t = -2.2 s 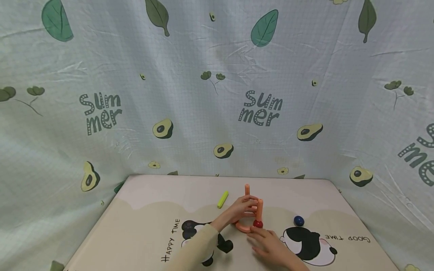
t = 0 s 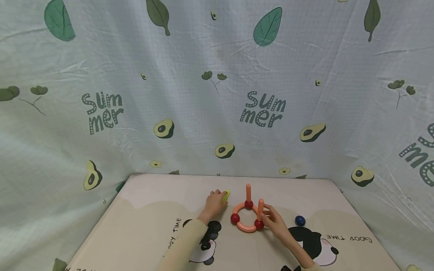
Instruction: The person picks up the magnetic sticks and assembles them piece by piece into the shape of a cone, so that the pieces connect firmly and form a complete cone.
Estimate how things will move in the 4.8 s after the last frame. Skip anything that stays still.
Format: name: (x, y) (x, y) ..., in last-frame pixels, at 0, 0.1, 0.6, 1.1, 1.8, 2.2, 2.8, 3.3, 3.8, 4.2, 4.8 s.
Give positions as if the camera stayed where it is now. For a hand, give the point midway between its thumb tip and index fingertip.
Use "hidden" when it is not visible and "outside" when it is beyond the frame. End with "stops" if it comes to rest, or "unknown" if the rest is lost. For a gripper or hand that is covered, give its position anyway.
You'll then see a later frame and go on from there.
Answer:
lime green magnetic stick: (224, 198) (225, 198) (225, 198) (224, 199) (224, 200) (226, 200) (229, 204) (232, 204) (235, 205) stops
left hand: (224, 198) (224, 199) (223, 201) (221, 201) (220, 200) (222, 198) (226, 204) (231, 204) (235, 203) stops

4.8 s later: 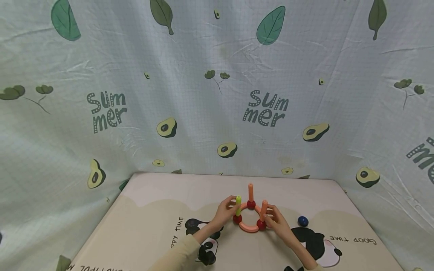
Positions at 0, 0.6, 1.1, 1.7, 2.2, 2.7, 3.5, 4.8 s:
right hand: (260, 209) (265, 211) (273, 215) (284, 216) (290, 218) (292, 218) (293, 222) (293, 216)

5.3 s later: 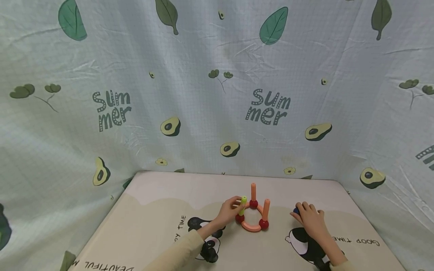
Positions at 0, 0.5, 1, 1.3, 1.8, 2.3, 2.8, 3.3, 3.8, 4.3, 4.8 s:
blue magnetic ball: (298, 212) (289, 203) (276, 194) (267, 193) (256, 192) (250, 193) stops
right hand: (291, 211) (282, 203) (269, 195) (260, 194) (250, 193) (245, 195) (243, 195) (244, 195) (249, 192) (256, 185) (259, 182)

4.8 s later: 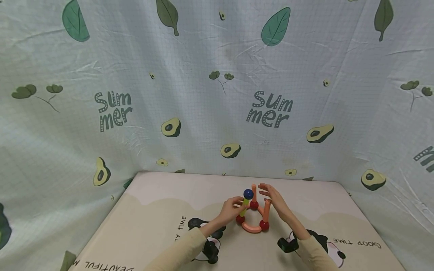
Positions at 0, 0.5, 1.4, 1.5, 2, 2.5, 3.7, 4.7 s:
straight orange magnetic stick: (254, 192) (254, 192) (255, 194) (255, 194) (254, 196) (253, 198) stops
left hand: (244, 203) (244, 203) (246, 203) (246, 203) (245, 202) (246, 201) (247, 193) (247, 190)
right hand: (260, 184) (262, 184) (260, 187) (260, 187) (260, 187) (260, 188) (262, 193) (264, 205)

